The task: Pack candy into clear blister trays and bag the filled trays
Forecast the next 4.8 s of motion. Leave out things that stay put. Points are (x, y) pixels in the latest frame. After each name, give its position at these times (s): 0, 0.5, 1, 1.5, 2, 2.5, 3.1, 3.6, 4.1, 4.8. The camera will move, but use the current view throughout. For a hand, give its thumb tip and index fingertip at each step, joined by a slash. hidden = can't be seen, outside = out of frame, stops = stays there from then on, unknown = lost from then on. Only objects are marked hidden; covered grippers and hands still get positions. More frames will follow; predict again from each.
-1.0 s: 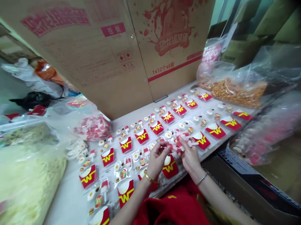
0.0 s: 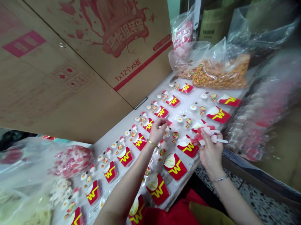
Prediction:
bunch of red and white popsicle candies: (206, 136) (210, 130) (224, 125) (222, 127) (222, 121) (224, 121) (225, 118) (226, 116) (230, 116) (225, 112)
red and white popsicle candy: (168, 123) (180, 125) (184, 113) hidden hidden hidden (195, 102) hidden hidden hidden
red and white popsicle candy: hidden hidden hidden hidden (213, 107) (210, 100) (207, 91) (207, 91) hidden hidden
red and white popsicle candy: hidden hidden hidden hidden hidden hidden hidden (221, 103) (213, 87) hidden
left hand: (168, 125)/(168, 123) (181, 129)/(181, 124) (188, 112)/(188, 115) (196, 115)/(193, 116) (207, 106)/(205, 110) (204, 94)/(203, 95) (220, 111)/(212, 114) (217, 100)/(215, 101) (209, 84)/(209, 84) (210, 88)/(212, 90)
right hand: (203, 132)/(209, 129) (207, 126)/(212, 124) (221, 121)/(225, 120) (218, 125)/(220, 123) (222, 117)/(222, 113) (224, 117)/(220, 116) (230, 113)/(224, 113) (232, 109)/(228, 112) (236, 109)/(231, 112) (232, 106)/(229, 108)

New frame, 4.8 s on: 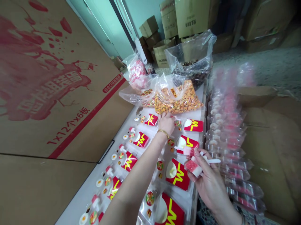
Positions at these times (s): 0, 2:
bunch of red and white popsicle candies: (194, 161) outside
left hand: (173, 120)/(177, 120) outside

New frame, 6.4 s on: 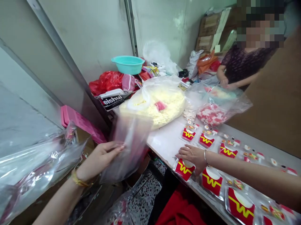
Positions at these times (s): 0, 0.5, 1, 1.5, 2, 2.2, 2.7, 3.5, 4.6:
stack of clear plastic bags: (128, 145) (166, 144) (169, 146) stops
filled blister tray with red fries carton: (186, 166) (196, 181) (227, 179) (222, 175) (215, 175) (214, 176) (212, 177) (213, 174) (221, 173)
clear plastic bag: hidden hidden hidden hidden hidden (177, 144) (176, 146) (175, 148) (197, 163)
left hand: (127, 147)/(127, 147) (169, 145)/(174, 142) (191, 156)/(187, 153) (189, 153)/(187, 154) (199, 153)/(193, 155) (202, 156)/(196, 157) (200, 157)/(195, 158) (192, 161)/(187, 164) (212, 175)/(219, 166)
right hand: (195, 172)/(175, 156) (208, 199)/(187, 164) (233, 195)/(225, 164) (225, 187)/(217, 159) (216, 188)/(208, 156) (214, 188)/(206, 156) (213, 191)/(204, 160) (209, 181)/(208, 158) (224, 179)/(220, 164)

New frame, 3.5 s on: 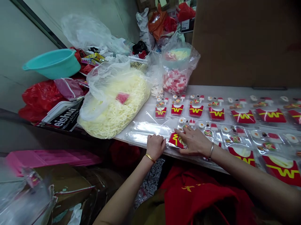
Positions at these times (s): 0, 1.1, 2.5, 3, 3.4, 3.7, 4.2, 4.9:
filled blister tray with red fries carton: (182, 141) (189, 137) (202, 140) outside hidden hidden hidden hidden
filled blister tray with red fries carton: (211, 149) (211, 149) (211, 149) (211, 149) (211, 149) (185, 137) (184, 139) (177, 140)
clear plastic bag: (147, 136) (168, 139) (201, 142) outside hidden hidden hidden hidden
left hand: (165, 139)/(162, 143) (183, 142)/(187, 130) (220, 109)/(212, 111) (210, 103)/(206, 96) (166, 122)/(165, 122) (165, 133)/(163, 133) (162, 134)/(162, 136) (159, 134)/(158, 137)
right hand: (181, 149)/(176, 130) (191, 141)/(186, 130) (229, 114)/(225, 116) outside/(296, 124) unknown

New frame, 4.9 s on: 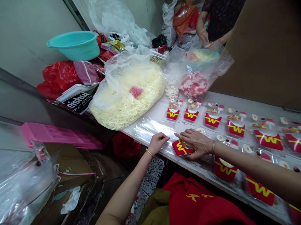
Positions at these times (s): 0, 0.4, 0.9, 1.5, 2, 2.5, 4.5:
filled blister tray with red fries carton: (185, 146) (182, 146) (179, 148) (177, 144) (177, 143) (177, 140) hidden
clear plastic bag: (152, 134) (152, 134) (152, 134) (149, 139) (161, 143) (168, 141) hidden
left hand: (170, 137)/(168, 141) (171, 145)/(171, 140) (167, 145)/(171, 140) (170, 153)/(169, 157) (169, 151)/(173, 141) (179, 138)/(176, 138) (184, 144)/(185, 133)
right hand: (188, 157)/(175, 135) (181, 159)/(173, 138) (177, 160)/(171, 138) (171, 152)/(171, 133) (180, 153)/(187, 129) (193, 136)/(191, 139) unknown

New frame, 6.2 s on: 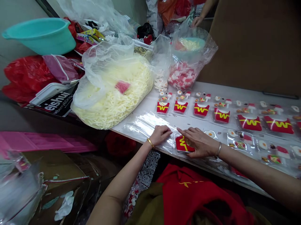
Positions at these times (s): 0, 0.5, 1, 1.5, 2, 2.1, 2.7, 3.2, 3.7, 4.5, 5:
filled blister tray with red fries carton: (190, 143) (187, 145) (186, 146) (186, 146) (183, 140) (182, 139) (182, 139) (184, 138) (174, 137) (172, 137) (166, 150)
clear plastic bag: (150, 131) (150, 130) (150, 130) (150, 130) (149, 131) (149, 133) (165, 137) (172, 139) (163, 138) (162, 138) (161, 153)
left hand: (172, 132)/(171, 134) (172, 140)/(175, 131) (173, 140)/(177, 137) (169, 140)/(173, 133) (170, 146)/(169, 149) (175, 149)/(173, 151) (172, 141)/(179, 133) (176, 137)/(175, 137) (172, 131)/(173, 127) (161, 137)/(161, 135) (189, 133)/(187, 133)
right hand: (188, 154)/(178, 130) (185, 155)/(177, 134) (183, 157)/(176, 135) (182, 157)/(177, 135) (176, 148)/(176, 128) (176, 149)/(174, 128) (183, 143)/(182, 131) (201, 143)/(204, 134) (190, 142)/(195, 131) (188, 142)/(191, 133) (186, 142)/(186, 137)

